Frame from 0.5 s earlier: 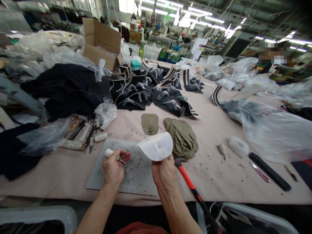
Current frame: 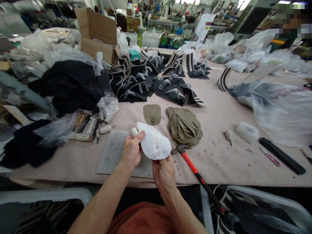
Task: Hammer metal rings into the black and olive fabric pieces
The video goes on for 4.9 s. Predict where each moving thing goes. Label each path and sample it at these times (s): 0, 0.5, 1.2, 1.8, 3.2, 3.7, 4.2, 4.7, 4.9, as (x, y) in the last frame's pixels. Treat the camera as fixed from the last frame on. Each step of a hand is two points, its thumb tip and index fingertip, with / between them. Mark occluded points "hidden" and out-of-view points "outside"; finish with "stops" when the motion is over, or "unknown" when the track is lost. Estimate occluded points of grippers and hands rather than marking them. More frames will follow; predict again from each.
white-handled hole punch: (134, 133) (135, 135) (134, 134) (131, 135) (140, 157) stops
olive fabric piece with white backing: (155, 142) (153, 145) (153, 145) (172, 117) (151, 147) stops
left hand: (147, 131)/(144, 131) (149, 138)/(144, 133) (148, 137)/(142, 133) (142, 130)/(138, 130) (145, 157)/(145, 144) (145, 158)/(146, 145) (146, 158)/(145, 146) (146, 157)/(146, 147) (146, 155)/(146, 146)
right hand: (158, 150)/(162, 140) (156, 154)/(160, 142) (155, 154)/(159, 142) (168, 130)/(158, 129) (159, 154)/(155, 154) (153, 156)/(152, 152) (154, 157)/(151, 153) (156, 158)/(153, 161) (156, 157)/(154, 161)

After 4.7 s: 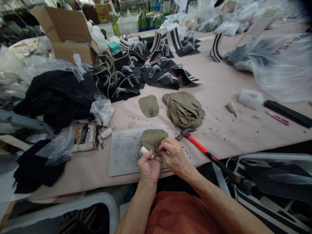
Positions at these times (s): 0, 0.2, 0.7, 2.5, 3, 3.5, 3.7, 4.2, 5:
white-handled hole punch: (147, 153) (145, 152) (136, 141) hidden hidden (144, 135) (139, 141) (142, 139) (154, 130)
olive fabric piece with white backing: (154, 140) (154, 140) (146, 93) hidden hidden (149, 106) stops
olive fabric piece with ring: hidden hidden hidden hidden (195, 91) (180, 73) (158, 100) (158, 132) (163, 130)
left hand: (152, 151)/(149, 142) (151, 149)/(149, 141) (145, 139)/(141, 137) unknown
right hand: (162, 150)/(160, 154) (162, 149)/(161, 153) (155, 90)/(155, 91) unknown

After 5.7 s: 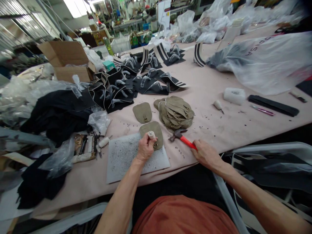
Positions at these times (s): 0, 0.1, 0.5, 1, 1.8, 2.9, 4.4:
white-handled hole punch: (152, 135) (151, 135) (152, 136) (153, 136) (152, 137) (152, 136) (127, 138)
red and black claw hammer: (196, 148) (196, 151) (193, 144) (184, 124) (179, 134) (197, 149) (197, 149)
olive fabric piece with ring: (153, 133) (153, 133) (153, 133) (153, 133) (153, 133) (153, 133) (149, 138)
left hand: (155, 139)/(154, 137) (155, 139)/(154, 137) (155, 139)/(154, 139) (154, 140)/(154, 139) (154, 140)/(155, 139) (156, 138)/(158, 131) (130, 136)/(128, 137)
right hand: (193, 148)/(194, 148) (193, 151)/(193, 152) (187, 140)/(190, 147) (179, 129)/(182, 133) (175, 137)/(179, 141) (179, 144)/(179, 141) (155, 131)/(158, 133)

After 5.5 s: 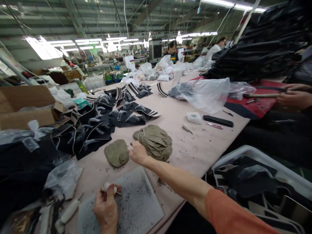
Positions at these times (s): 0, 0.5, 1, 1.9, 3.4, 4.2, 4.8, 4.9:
white-handled hole punch: hidden (110, 188) (110, 188) (107, 195) (124, 178) (125, 177) (132, 176) (133, 176)
red and black claw hammer: (161, 180) (161, 180) (161, 180) (161, 180) (161, 180) (161, 180) (161, 180) (193, 185)
olive fabric piece with ring: hidden (154, 133) (149, 144) (135, 173) stops
right hand: (129, 150)/(130, 145) (163, 131)/(165, 132) unknown

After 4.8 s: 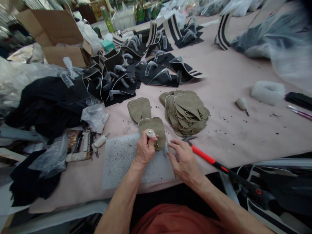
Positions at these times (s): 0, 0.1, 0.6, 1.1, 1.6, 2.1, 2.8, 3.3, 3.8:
white-handled hole punch: (151, 134) (151, 134) (150, 136) (152, 137) (153, 139) (152, 137) (151, 138) (152, 138) (117, 145)
red and black claw hammer: (214, 162) (220, 167) (206, 176) (187, 139) (182, 147) (186, 136) (201, 150) (209, 155) (209, 155)
left hand: (155, 136)/(153, 135) (156, 137)/(154, 135) (155, 139)/(156, 138) (156, 141)/(156, 139) (156, 141)/(157, 139) (155, 141)/(157, 139) (155, 143)/(154, 132) (156, 142)/(154, 140) (130, 138)/(126, 139)
right hand: (172, 151)/(169, 145) (186, 151)/(186, 145) (198, 171)/(201, 178) (181, 144)/(189, 149) (178, 146)/(186, 151) (181, 141)/(187, 144) (199, 150)/(202, 156) (155, 149)/(152, 141) (157, 144)/(156, 146)

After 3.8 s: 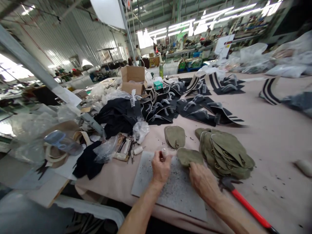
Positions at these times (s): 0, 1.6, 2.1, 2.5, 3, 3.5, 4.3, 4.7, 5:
white-handled hole punch: (163, 154) (158, 151) (159, 152) (158, 154) (159, 154) (158, 154) (182, 155) (184, 155) (188, 158)
red and black claw hammer: (252, 209) (252, 209) (252, 209) (252, 209) (252, 209) (252, 209) (252, 209) (252, 209) (271, 226)
olive fabric piece with ring: (190, 157) (176, 132) stops
olive fabric piece with ring: hidden (230, 138) (233, 138) (245, 123) (185, 158) (185, 157) stops
left hand: (176, 152)/(170, 152) (162, 153)/(158, 154) (163, 153)/(158, 154) (163, 155)/(159, 155) (163, 156)/(160, 156) (164, 156)/(161, 156) (187, 157)/(183, 155) (188, 159)/(187, 158) (192, 164)/(191, 160)
right hand: (192, 170)/(191, 172) (241, 159)/(240, 150) (251, 151)/(246, 153) (238, 133)/(236, 134) (187, 177)/(186, 170) (190, 174)/(185, 171) (194, 183)/(187, 172) (193, 184)/(187, 172) (234, 193)/(234, 187)

